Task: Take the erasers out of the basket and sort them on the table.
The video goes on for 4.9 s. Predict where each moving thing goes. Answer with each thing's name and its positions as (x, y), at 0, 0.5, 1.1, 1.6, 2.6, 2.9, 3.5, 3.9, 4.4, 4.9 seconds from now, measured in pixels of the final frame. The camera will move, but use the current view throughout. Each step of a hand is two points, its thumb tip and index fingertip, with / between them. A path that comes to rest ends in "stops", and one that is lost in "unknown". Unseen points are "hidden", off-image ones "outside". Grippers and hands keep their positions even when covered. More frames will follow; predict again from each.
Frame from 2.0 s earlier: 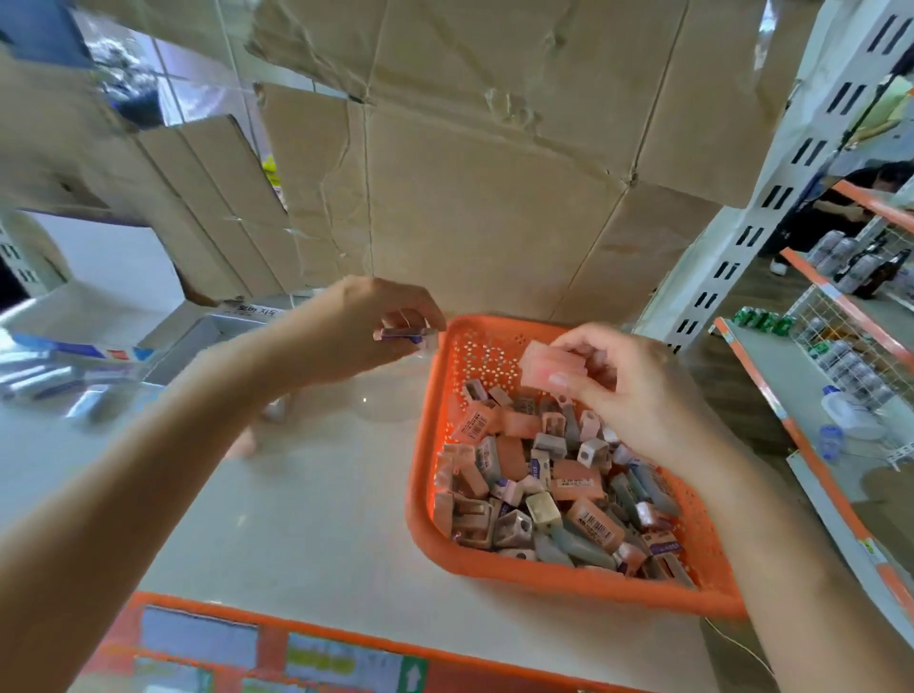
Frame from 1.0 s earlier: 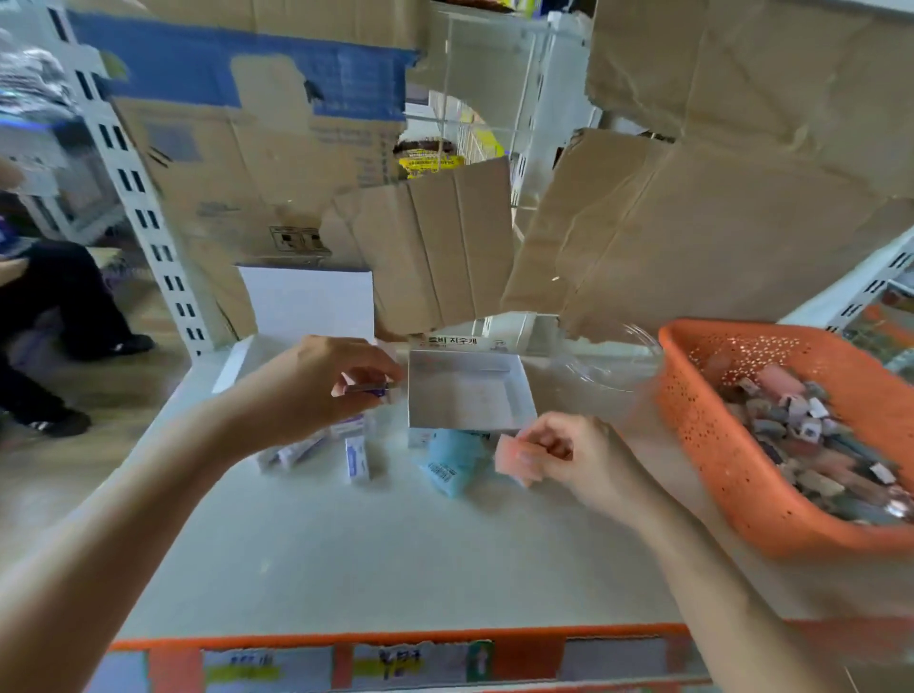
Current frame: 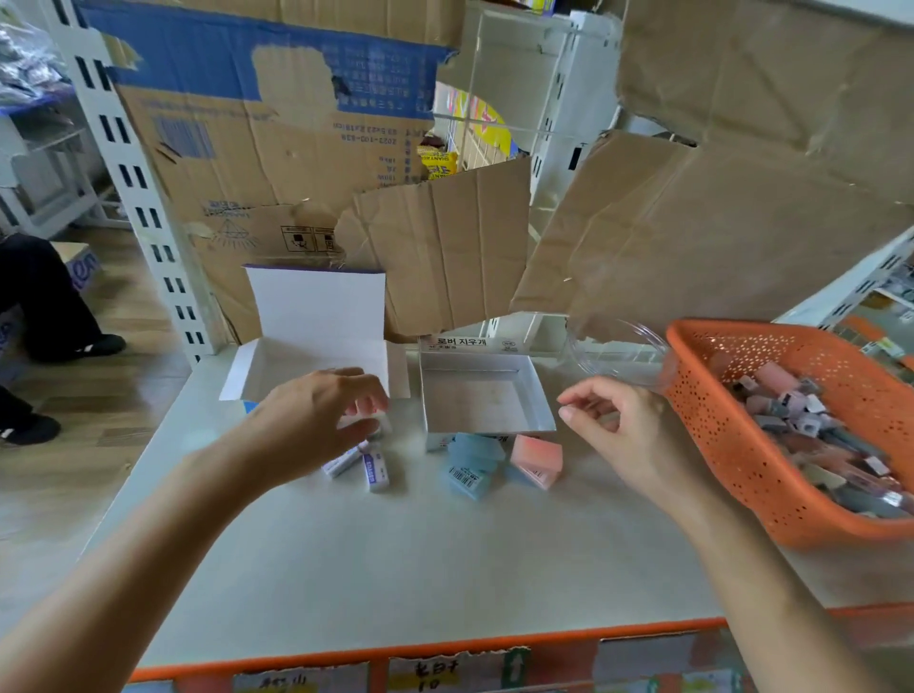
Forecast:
pink eraser: (772, 411) (772, 411) (772, 411) (755, 409) (757, 389) (751, 383) (743, 358) (623, 357) (502, 464) (514, 485)
light blue pencil sharpeners: hidden hidden hidden hidden hidden hidden (830, 382) (766, 367) (619, 396) (605, 435)
left hand: (382, 419)/(390, 406) (612, 367)/(600, 346) (777, 368)/(750, 347) (751, 409)/(725, 407) (748, 385)/(741, 373) (744, 375)/(737, 366) (754, 363)/(740, 334) (635, 371)/(630, 344) (512, 481)/(521, 452) (522, 533)/(517, 485)
right hand: (561, 412)/(557, 408) (744, 380)/(729, 355) (835, 380)/(811, 359) (823, 388)/(796, 366) (782, 426)/(747, 403) (760, 430)/(784, 424) (829, 393)/(836, 385) (765, 380)/(763, 371) (620, 408)/(639, 404) (606, 445)/(609, 440)

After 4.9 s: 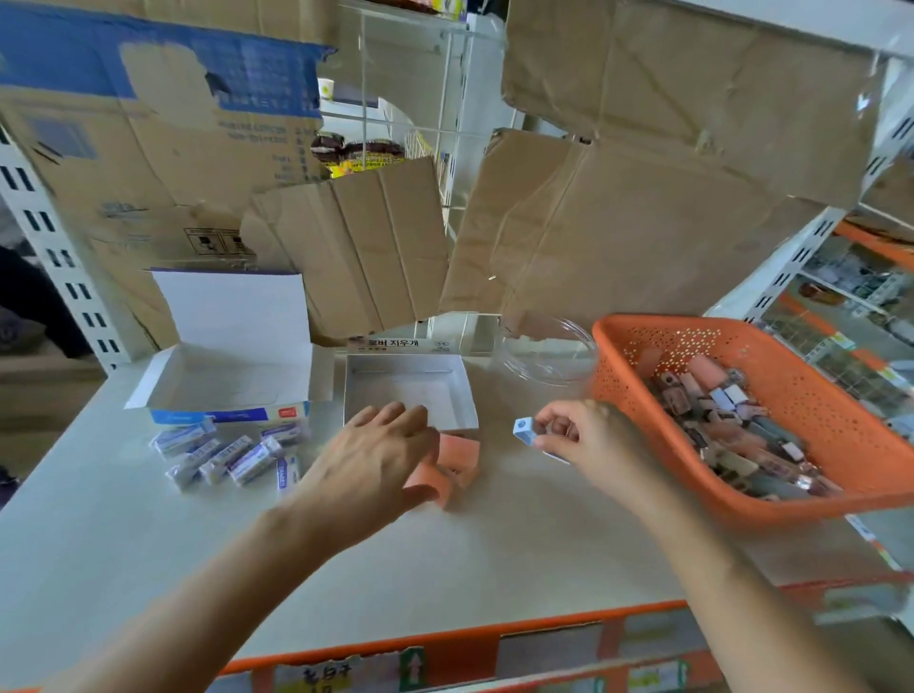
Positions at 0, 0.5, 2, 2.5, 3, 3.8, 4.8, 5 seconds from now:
light blue pencil sharpeners: (527, 430) (537, 448) hidden hidden hidden (539, 453) stops
pink and teal erasers with barcode: hidden hidden hidden hidden (662, 397) (633, 338) (433, 442) (448, 497)
pair of white erasers in blue-striped sleeves: hidden hidden hidden hidden hidden (727, 419) (611, 407) (586, 427)
left hand: (436, 532)/(432, 483) (467, 438)/(451, 429) (665, 432)/(676, 408) (676, 430)/(669, 412) (666, 408)/(667, 385) (653, 343)/(637, 324) (450, 451)/(462, 423) (463, 504)/(479, 466)
right hand: (528, 440)/(529, 435) (528, 436)/(529, 413) (733, 383)/(718, 375) (728, 389)/(710, 377) (729, 419)/(702, 400) (712, 433)/(698, 418) (599, 413)/(606, 403) (576, 431)/(589, 420)

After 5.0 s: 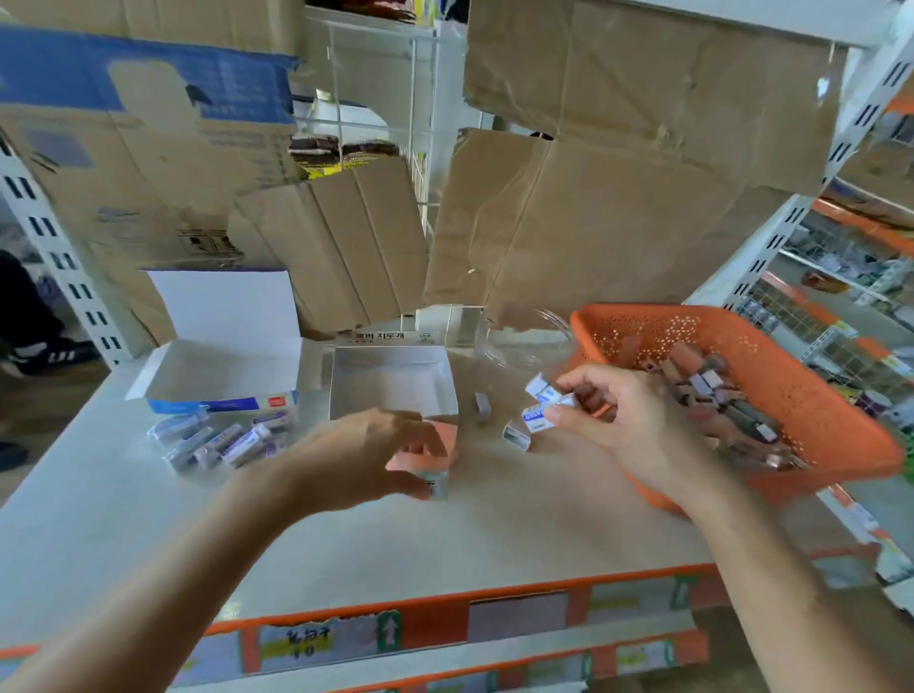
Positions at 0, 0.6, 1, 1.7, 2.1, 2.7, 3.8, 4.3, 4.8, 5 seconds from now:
pink and teal erasers with barcode: (424, 476) (453, 482) stops
pair of white erasers in blue-striped sleeves: (544, 404) (529, 411) (516, 415) (295, 441) (208, 480) (219, 487) stops
pink pencil sharpeners: hidden hidden hidden hidden hidden hidden hidden (665, 370) (704, 348) (725, 353)
left hand: (438, 482)/(455, 448) (467, 498)/(462, 458) (400, 440)/(396, 403) (182, 356)/(194, 320) (164, 372)/(185, 337) (335, 360)/(351, 335) (666, 367)/(649, 345) (661, 357)/(658, 328) (670, 358)/(662, 335) (671, 373)/(646, 360)
right hand: (541, 411)/(550, 400) (527, 416)/(528, 400) (513, 419)/(520, 414) (296, 438)/(301, 420) (202, 477)/(234, 458) (413, 404)/(417, 385) (707, 364)/(666, 346) (679, 368)/(639, 359) (694, 356)/(685, 342) (714, 364)/(709, 348)

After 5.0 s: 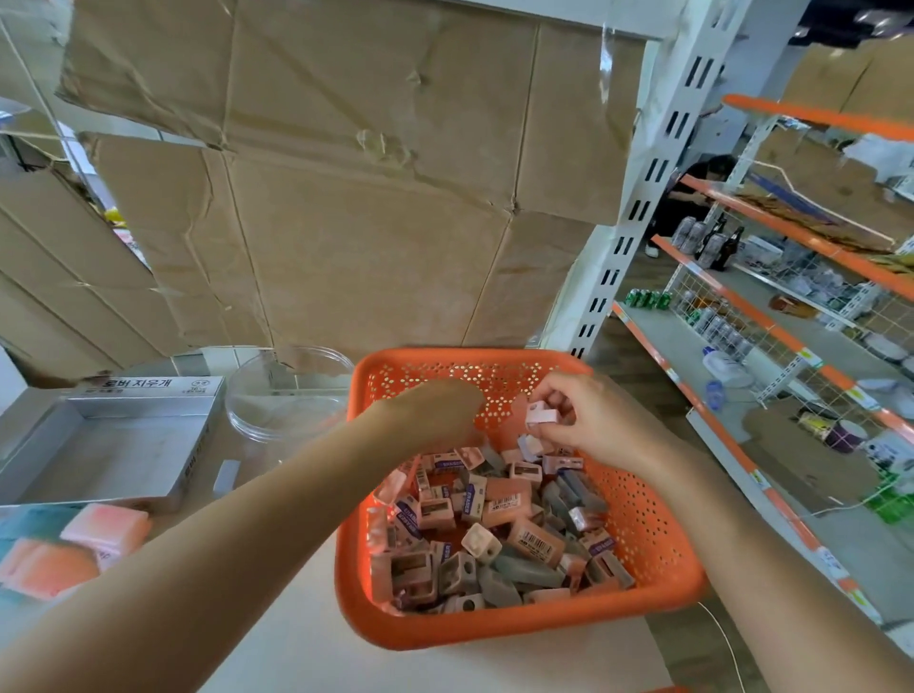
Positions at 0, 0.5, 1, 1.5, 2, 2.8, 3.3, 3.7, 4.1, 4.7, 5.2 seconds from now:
pink pencil sharpeners: (541, 414) (545, 414) (557, 396) (482, 411) (273, 437) (97, 502) (224, 512) (289, 507) (277, 502) stops
teal eraser: hidden hidden (488, 407) (352, 406) (81, 507) outside stops
left hand: (487, 434)/(472, 414) (502, 450)/(486, 432) (486, 412)/(495, 383) (344, 412)/(372, 374) (81, 513)/(116, 465) outside/(45, 592) (49, 551)/(94, 498) (83, 519)/(128, 475) (166, 480)/(221, 430) (468, 468)/(487, 437) (461, 462)/(475, 436)
right hand: (526, 427)/(524, 406) (530, 426)/(531, 407) (539, 409)/(539, 390) (460, 427)/(462, 404) (255, 455)/(259, 428) (84, 519)/(86, 495) (211, 527)/(209, 507) (284, 510)/(292, 465) (272, 465)/(273, 421) (536, 472)/(518, 439) (483, 523)/(504, 493)

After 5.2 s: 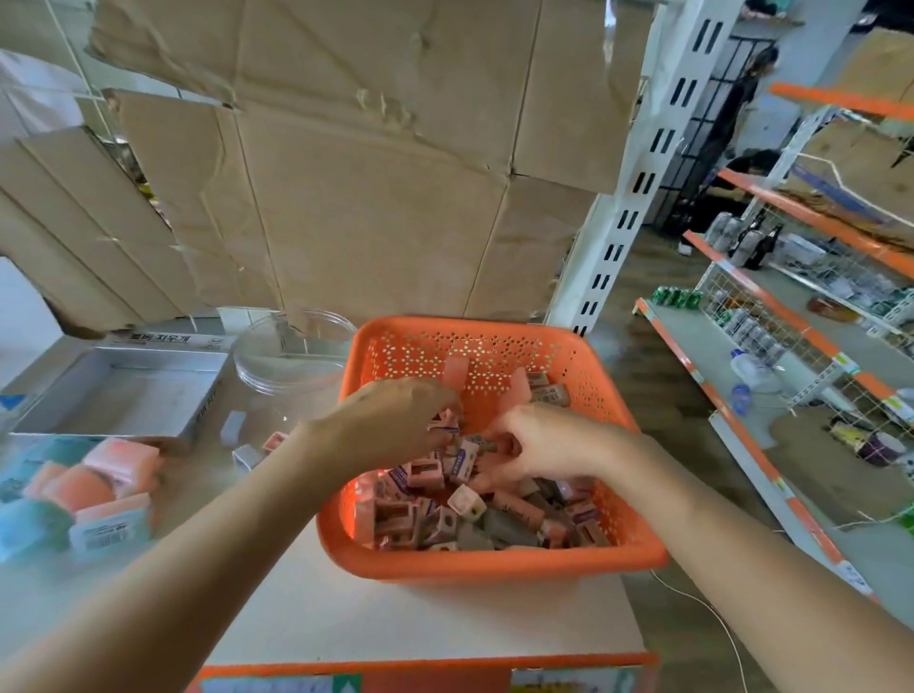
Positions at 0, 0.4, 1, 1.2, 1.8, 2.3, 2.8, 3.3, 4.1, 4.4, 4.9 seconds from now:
pink eraser: (496, 469) (499, 475) (516, 438) (523, 429) (536, 400) (457, 406) (162, 421) (54, 492) (53, 489) (52, 517) (52, 517)
white eraser in blue-striped sleeve: hidden hidden hidden hidden (476, 426) (288, 395) outside outside outside outside hidden
left hand: (452, 426)/(469, 404) (440, 417)/(471, 405) (471, 457)/(447, 447) (478, 474)/(448, 452) (478, 443)/(487, 415) (316, 410)/(327, 367) (52, 432)/(71, 385) outside outside outside (113, 380)/(123, 362)
right hand: (470, 485)/(493, 460) (483, 470)/(485, 464) (521, 435)/(514, 434) (524, 430)/(518, 421) (537, 400)/(531, 393) (457, 401)/(448, 392) (163, 424)/(180, 403) (62, 490)/(69, 461) (75, 475)/(73, 455) (107, 460)/(96, 445) (364, 403)/(351, 385)

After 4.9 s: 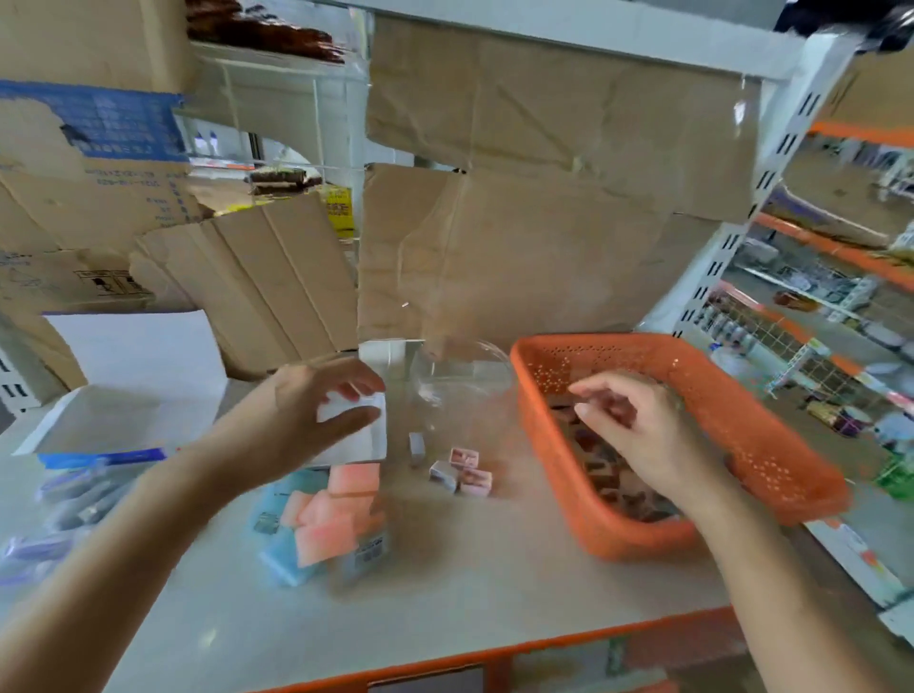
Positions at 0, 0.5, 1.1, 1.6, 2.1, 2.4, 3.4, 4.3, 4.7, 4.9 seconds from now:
pale pink pencil sharpeners: hidden (668, 434) (654, 435) (651, 429) (682, 410) (676, 401) (673, 407) (620, 416) (488, 433) (459, 461)
teal eraser: hidden hidden hidden hidden hidden hidden (704, 481) (431, 436) (287, 486) (274, 502)
left hand: (380, 408)/(392, 391) (598, 395)/(582, 381) (589, 389)/(596, 376) (595, 395)/(596, 383) (625, 424)/(627, 414) (689, 503)/(709, 484) (700, 479)/(694, 480) (449, 450)/(446, 422) (304, 496)/(301, 457) (286, 514)/(284, 476)
right hand: (576, 408)/(565, 394) (646, 406)/(623, 380) (647, 440)/(614, 417) (649, 433)/(619, 396) (666, 426)/(658, 412) (673, 415)/(670, 400) (669, 421)/(664, 405) (590, 425)/(598, 411) (468, 446)/(474, 422) (448, 469)/(452, 453)

